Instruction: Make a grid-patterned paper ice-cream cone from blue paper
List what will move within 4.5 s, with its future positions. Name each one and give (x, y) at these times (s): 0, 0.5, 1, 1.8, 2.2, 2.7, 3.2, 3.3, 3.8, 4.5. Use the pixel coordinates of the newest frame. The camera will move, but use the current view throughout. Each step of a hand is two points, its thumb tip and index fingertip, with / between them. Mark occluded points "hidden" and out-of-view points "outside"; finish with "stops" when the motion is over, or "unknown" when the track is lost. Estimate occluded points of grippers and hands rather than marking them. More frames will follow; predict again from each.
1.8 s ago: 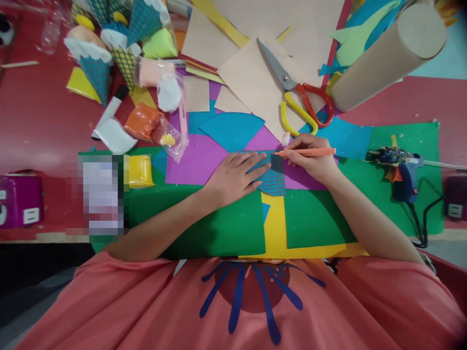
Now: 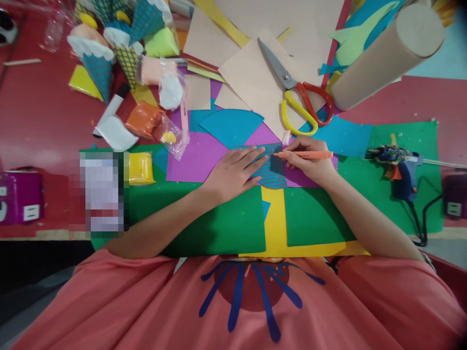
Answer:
orange marker pen: (304, 155) (302, 157) (303, 158) (306, 160) (304, 159) (302, 161) stops
right hand: (279, 154)/(286, 158) (278, 156)/(285, 160) (280, 159)/(287, 164) (280, 161)/(288, 166) (277, 158)/(285, 165) (279, 162)/(285, 167) (279, 164)/(286, 168) (279, 163)/(286, 169) (280, 165)/(286, 171) (280, 167)/(287, 173)

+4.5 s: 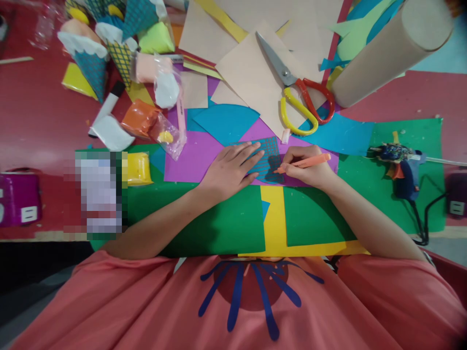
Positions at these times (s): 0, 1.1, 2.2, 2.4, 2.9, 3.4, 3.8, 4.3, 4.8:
orange marker pen: (303, 163) (303, 166) (310, 155) (307, 152) (306, 158) stops
blue paper sector with orange grid lines: (265, 161) (265, 162) (265, 161) (271, 177) (271, 178) (272, 178) (272, 175) (272, 175) (271, 169)
left hand: (259, 175)/(264, 153) (258, 174)/(263, 153) (259, 176)/(264, 154) (261, 187)/(270, 169) (263, 191)/(271, 172) (263, 190)/(272, 171) (264, 188)/(271, 167) (264, 190)/(271, 166) (263, 187)/(269, 163)
right hand: (279, 167)/(287, 172) (279, 171)/(290, 175) (284, 156)/(284, 162) (284, 148)/(279, 150) (278, 155)/(282, 160) stops

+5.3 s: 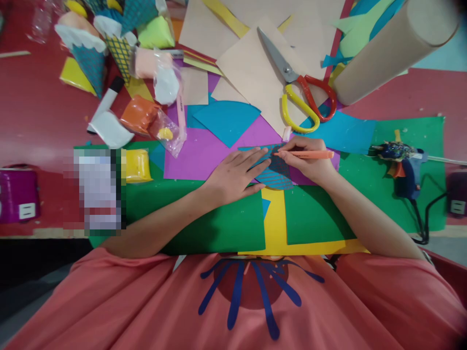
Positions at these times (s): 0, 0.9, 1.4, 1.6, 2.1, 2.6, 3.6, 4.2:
blue paper sector with orange grid lines: (271, 166) (271, 166) (272, 166) (272, 166) (271, 164) (271, 164) (270, 157) (270, 157)

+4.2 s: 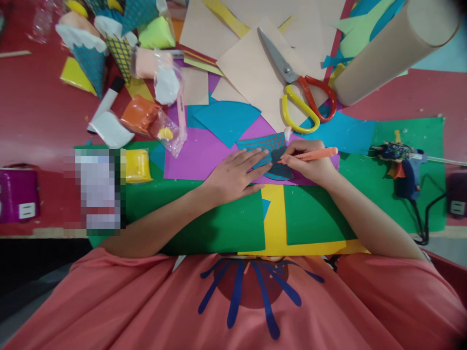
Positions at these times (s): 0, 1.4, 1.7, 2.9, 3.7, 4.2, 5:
orange marker pen: (308, 157) (309, 155) (308, 155) (307, 157) (317, 155) (322, 148) (307, 147)
blue paper sector with orange grid lines: (270, 157) (268, 153) (268, 153) (267, 152) (266, 170) (263, 162) (275, 166)
right hand: (282, 158)/(284, 164) (277, 152)/(292, 164) (278, 153)/(295, 165) (277, 162)/(290, 172) (296, 145)/(283, 133) (302, 136)/(298, 139) (289, 137)/(293, 149)

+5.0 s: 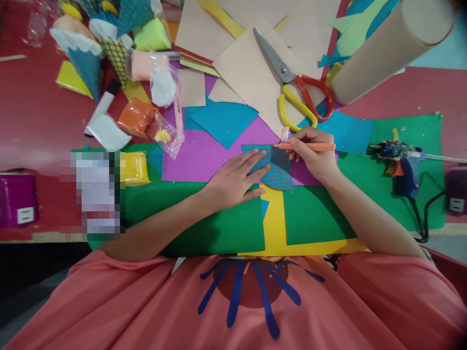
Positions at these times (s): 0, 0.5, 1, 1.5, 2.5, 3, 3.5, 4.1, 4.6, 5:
orange marker pen: (304, 147) (304, 148) (306, 149) (308, 147) (305, 151) (305, 153) (306, 154) (306, 156) (306, 159) (305, 161)
right hand: (287, 137)/(291, 149) (285, 140)/(289, 149) (287, 143)/(291, 153) (288, 137)/(293, 149) (287, 146)/(290, 157) (288, 148)/(292, 159) (288, 151)/(293, 161) (288, 153)/(296, 163) (287, 157)/(298, 165) (284, 159)/(297, 168)

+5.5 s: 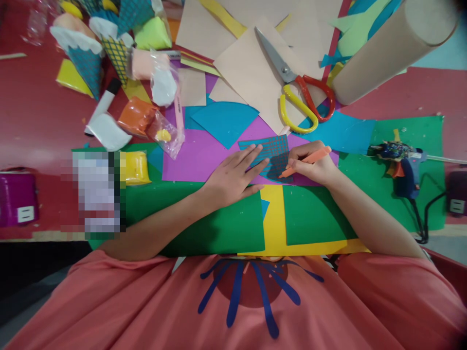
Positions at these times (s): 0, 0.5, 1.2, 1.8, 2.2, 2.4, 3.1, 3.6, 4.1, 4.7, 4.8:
orange marker pen: (305, 163) (304, 166) (307, 152) (303, 152) (310, 151) (304, 152) (307, 150) (301, 150) (302, 151) stops
blue paper sector with orange grid lines: (271, 159) (271, 159) (277, 172) (277, 171) (277, 172) (277, 171) (275, 164) stops
left hand: (261, 186)/(268, 161) (261, 186)/(268, 161) (264, 194)/(274, 174) (263, 193)/(274, 174) (263, 191)/(273, 173) (262, 192)/(273, 172) (261, 188)/(270, 167) stops
right hand: (284, 163)/(293, 172) (284, 167)/(296, 175) (280, 151)/(279, 152) (278, 151)/(278, 155) (282, 150)/(283, 154) (278, 152)/(281, 157) (280, 149)/(281, 151) (277, 152)/(276, 154) stops

